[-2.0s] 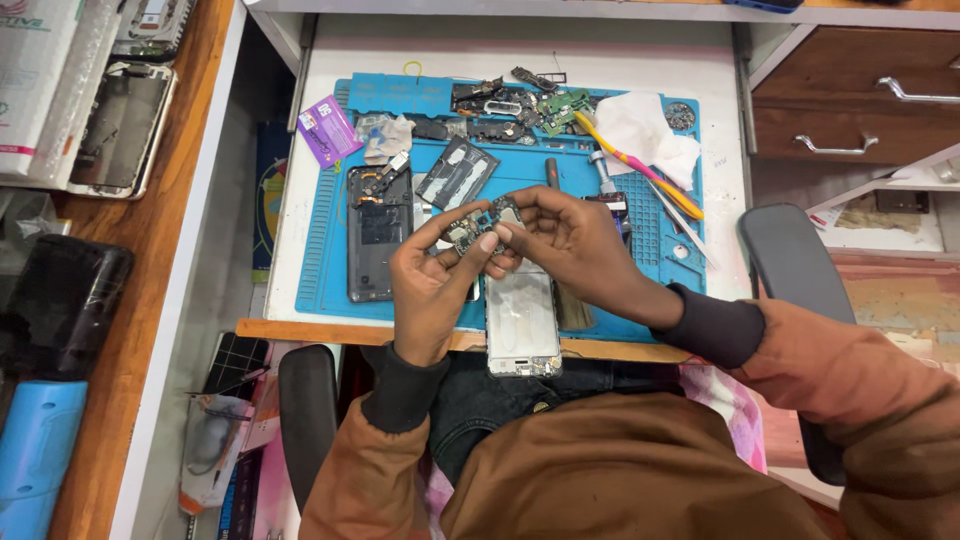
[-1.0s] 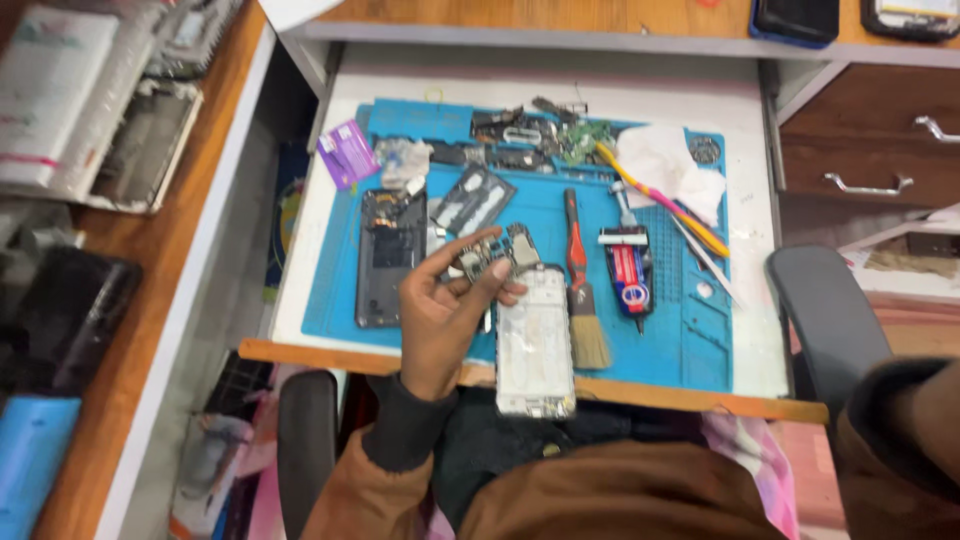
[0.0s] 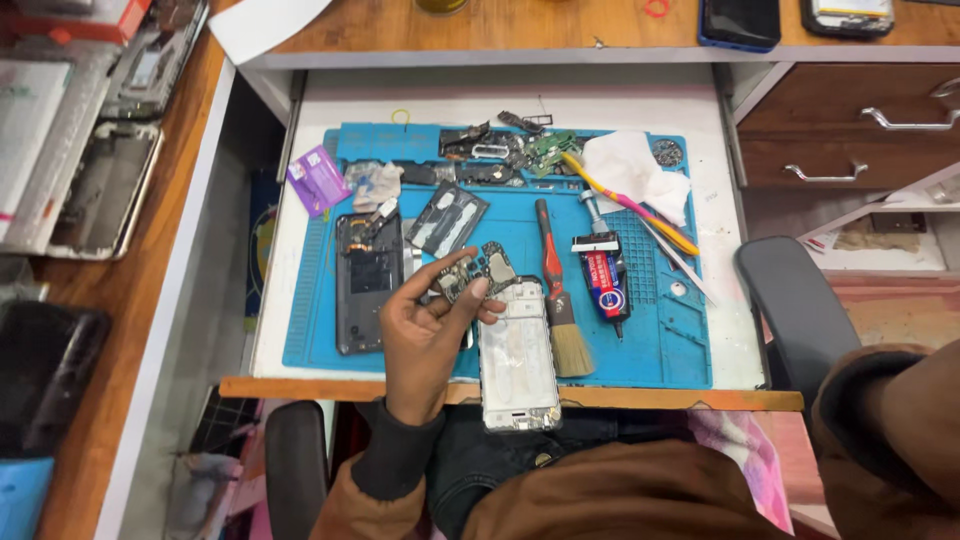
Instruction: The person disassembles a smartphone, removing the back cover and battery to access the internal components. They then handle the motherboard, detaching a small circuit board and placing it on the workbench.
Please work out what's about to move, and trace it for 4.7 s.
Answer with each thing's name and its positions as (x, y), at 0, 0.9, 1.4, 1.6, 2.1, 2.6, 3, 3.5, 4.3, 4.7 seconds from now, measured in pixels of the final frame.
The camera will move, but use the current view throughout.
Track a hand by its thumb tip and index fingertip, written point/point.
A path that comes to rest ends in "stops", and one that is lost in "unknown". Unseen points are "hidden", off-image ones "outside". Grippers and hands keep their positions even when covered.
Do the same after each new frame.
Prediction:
phone motherboard: (475, 273) (460, 283) (465, 284) (466, 284) (466, 283) (274, 276) (274, 276) (287, 277) (375, 300) (406, 335)
left hand: (483, 289)/(477, 251) (474, 293)/(466, 256) (477, 295)/(469, 259) (477, 294)/(469, 260) (475, 294)/(471, 262) (253, 280)/(252, 258) (251, 284)/(270, 268) (251, 286)/(282, 273) (356, 279)/(357, 256) (386, 290)/(409, 274)
right hand: (795, 384)/(827, 253) (485, 285)/(476, 260) (488, 293)/(483, 286) (487, 291)/(488, 290) (489, 293)/(485, 273) (461, 325)/(446, 299) (389, 351)/(371, 332) (358, 354)/(354, 333) (531, 271)/(522, 257) (523, 280)/(507, 266)

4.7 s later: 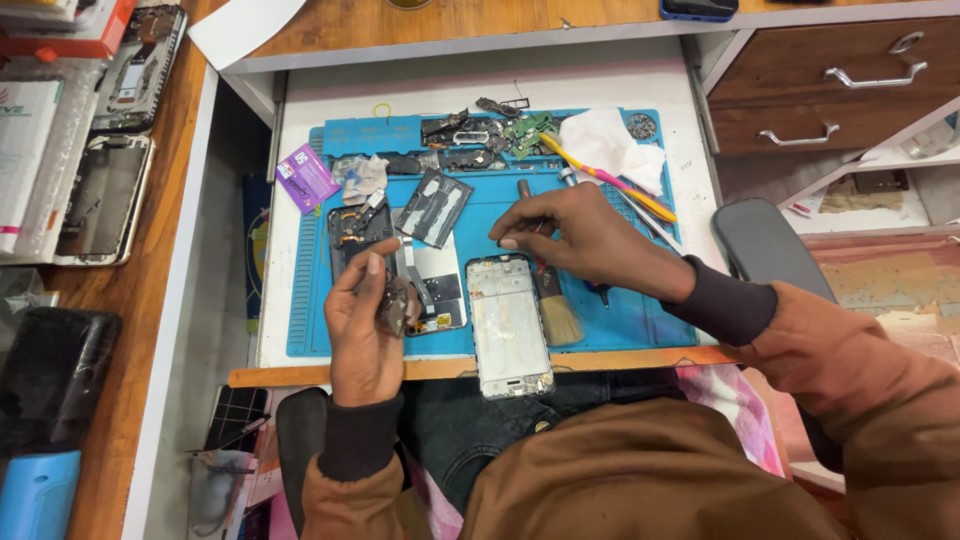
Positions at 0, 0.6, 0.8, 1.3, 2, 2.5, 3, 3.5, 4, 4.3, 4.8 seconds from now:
phone motherboard: (398, 306) (423, 317) (430, 320) (442, 320) (444, 312) (436, 313) (426, 318) stops
silver phone frame: (507, 326) (507, 326) (512, 328) (518, 351) (517, 369) (506, 360) (497, 356) stops
left hand: (375, 263)/(397, 247) (429, 280)/(425, 270) (479, 311)/(468, 302) (516, 344)/(461, 309) (504, 313)/(494, 296) (493, 308)/(486, 294) (477, 307)/(463, 289) (476, 308)/(464, 289) stops
right hand: (509, 247)/(494, 235) (512, 256)/(499, 245) (511, 287)/(503, 276) (505, 281)/(500, 270) (505, 263)/(495, 256) (514, 253)/(501, 241) (511, 266)/(492, 251) (506, 299)/(488, 272) (507, 288)/(495, 269) (508, 274)/(493, 252) (506, 283)/(487, 256)

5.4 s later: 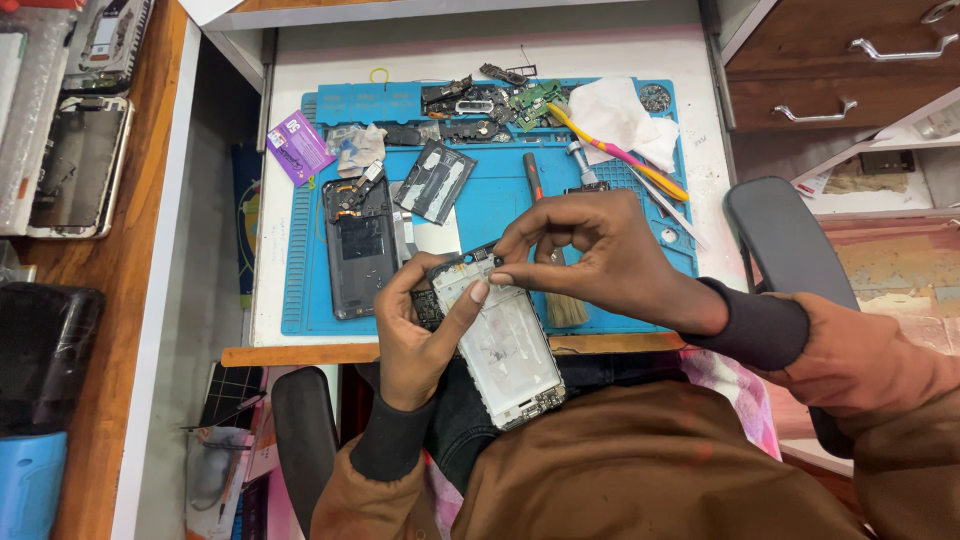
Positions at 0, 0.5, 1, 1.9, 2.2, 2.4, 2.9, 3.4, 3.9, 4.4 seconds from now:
phone motherboard: (427, 306) (433, 309) (444, 311) stops
left hand: (483, 290)/(471, 274) (491, 293)/(480, 282) (504, 299)/(488, 289) stops
right hand: (508, 280)/(508, 251) (505, 278)/(497, 251) (503, 286)/(495, 258) (496, 271)/(488, 256) (499, 268)/(482, 262) (506, 264)/(483, 258) (498, 287)/(496, 262) (508, 284)/(486, 249) (502, 288)/(492, 262) (515, 288)/(500, 273)

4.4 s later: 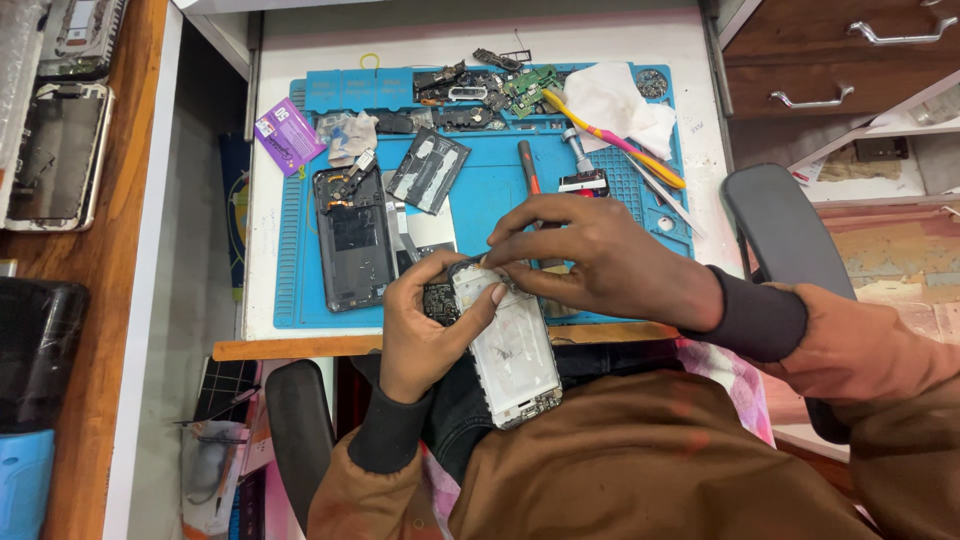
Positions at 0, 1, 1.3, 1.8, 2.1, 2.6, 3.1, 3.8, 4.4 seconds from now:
phone motherboard: (439, 301) (436, 302) (447, 306) (421, 296) (406, 287) (380, 252) (432, 255) (477, 247) (502, 190)
silver phone frame: (506, 337) (504, 338) (510, 338) (495, 321) (482, 307) (475, 312) (481, 322) (486, 321) (488, 317)
left hand: (500, 291)/(485, 274) (497, 291)/(482, 278) (507, 295)/(489, 279) (475, 275)/(457, 256) (377, 254)/(384, 222) (414, 264)/(341, 207) (457, 272)/(386, 225) (499, 282)/(408, 212) (508, 298)/(444, 206)
right hand: (509, 278)/(493, 263) (503, 280)/(478, 257) (506, 268)/(487, 260) (497, 270)/(471, 231) (492, 267)/(471, 211) (493, 303)/(455, 212) (493, 302)/(466, 249) (504, 273)/(500, 270) (538, 189)/(521, 202)

